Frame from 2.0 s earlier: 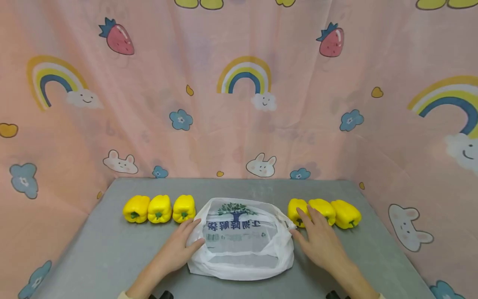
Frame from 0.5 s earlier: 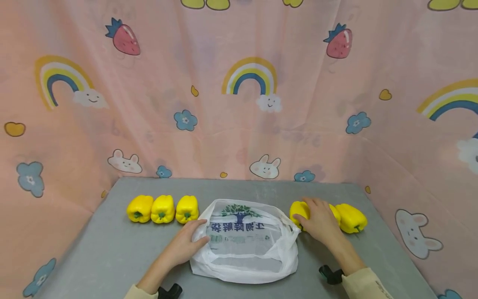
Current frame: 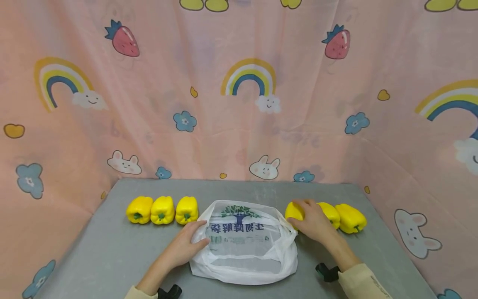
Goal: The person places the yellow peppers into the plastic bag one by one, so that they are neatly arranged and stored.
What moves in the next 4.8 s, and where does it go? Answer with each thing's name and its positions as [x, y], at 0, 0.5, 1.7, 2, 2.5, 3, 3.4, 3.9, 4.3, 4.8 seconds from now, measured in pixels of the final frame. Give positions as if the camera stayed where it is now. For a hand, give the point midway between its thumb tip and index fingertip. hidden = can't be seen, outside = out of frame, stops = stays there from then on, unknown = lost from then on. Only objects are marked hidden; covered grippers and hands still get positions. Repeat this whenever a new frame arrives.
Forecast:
yellow bell pepper: [297, 214] [296, 213] [295, 203] [287, 199] [266, 199] [244, 205] [228, 213] [219, 219] stops
right hand: [297, 210] [296, 212] [297, 199] [289, 197] [268, 197] [246, 201] [230, 209] [221, 213] [221, 212] [231, 212]

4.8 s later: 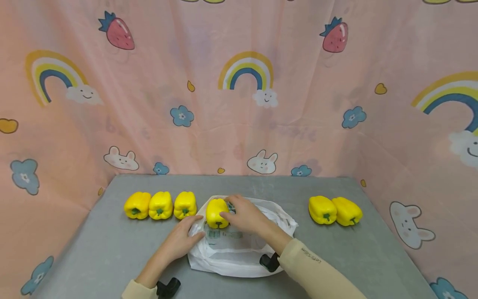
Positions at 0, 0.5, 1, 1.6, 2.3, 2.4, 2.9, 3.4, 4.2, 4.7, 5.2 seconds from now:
yellow bell pepper: [323, 210] [323, 210] [323, 210] [323, 210] [323, 210] [323, 210] [321, 209] [317, 210] [310, 208] [299, 201] [283, 199]
right hand: [229, 206] [246, 207] [269, 200] [301, 195] [325, 198] [326, 198] [327, 202] [317, 206] [311, 202] [302, 196] [286, 194]

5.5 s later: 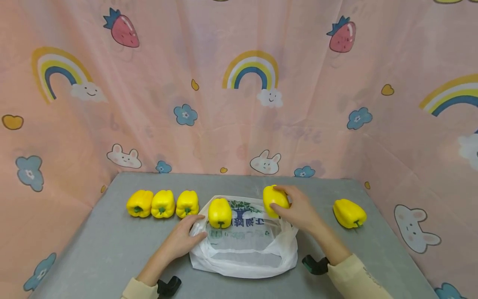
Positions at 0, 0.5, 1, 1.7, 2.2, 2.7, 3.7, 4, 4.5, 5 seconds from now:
yellow bell pepper: [276, 202] [260, 204] [250, 209] [243, 214] stops
right hand: [279, 196] [263, 198] [253, 201] [247, 204] [255, 203] [274, 201] [325, 196] [340, 197] [356, 197] [355, 204]

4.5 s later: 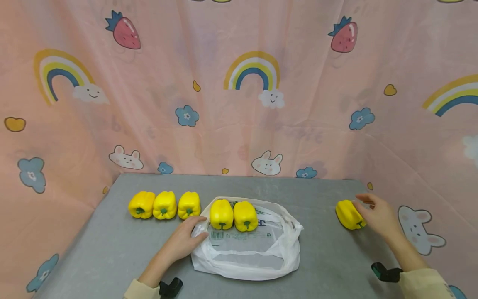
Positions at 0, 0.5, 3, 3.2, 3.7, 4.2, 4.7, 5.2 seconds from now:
yellow bell pepper: [352, 214] [351, 215] [309, 202] [302, 200] [287, 202] [273, 210] [268, 214] [269, 215]
right hand: [359, 199] [358, 205] [311, 196] [305, 194] [290, 197] [275, 204] [270, 209] [273, 207]

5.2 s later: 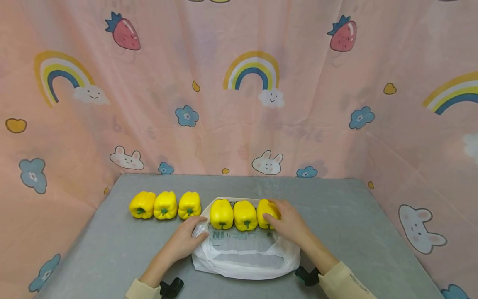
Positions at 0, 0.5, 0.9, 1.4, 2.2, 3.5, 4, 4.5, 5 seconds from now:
yellow bell pepper: [190, 205] [190, 205] [190, 205] [190, 205] [190, 205] [194, 206] [194, 206] [194, 200] [199, 197]
left hand: [215, 224] [216, 224] [215, 223] [213, 220] [201, 202] [208, 198] [208, 200] [207, 194] [213, 192]
right hand: [273, 207] [288, 212] [290, 220] [289, 224] stops

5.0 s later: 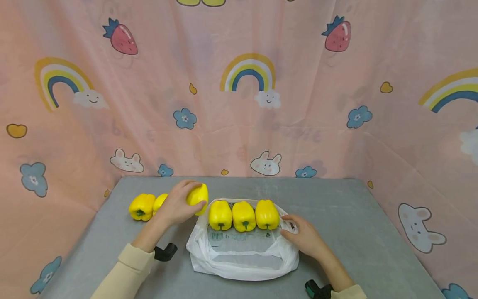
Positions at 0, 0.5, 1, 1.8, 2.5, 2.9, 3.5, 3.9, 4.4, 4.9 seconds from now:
yellow bell pepper: [197, 199] [210, 201] [225, 208] [245, 227] [259, 242] [263, 246] [263, 249] [268, 249] stops
left hand: [211, 193] [225, 196] [240, 203] [259, 221] [273, 234] [277, 236] [276, 237] [276, 236] [271, 236] [256, 229]

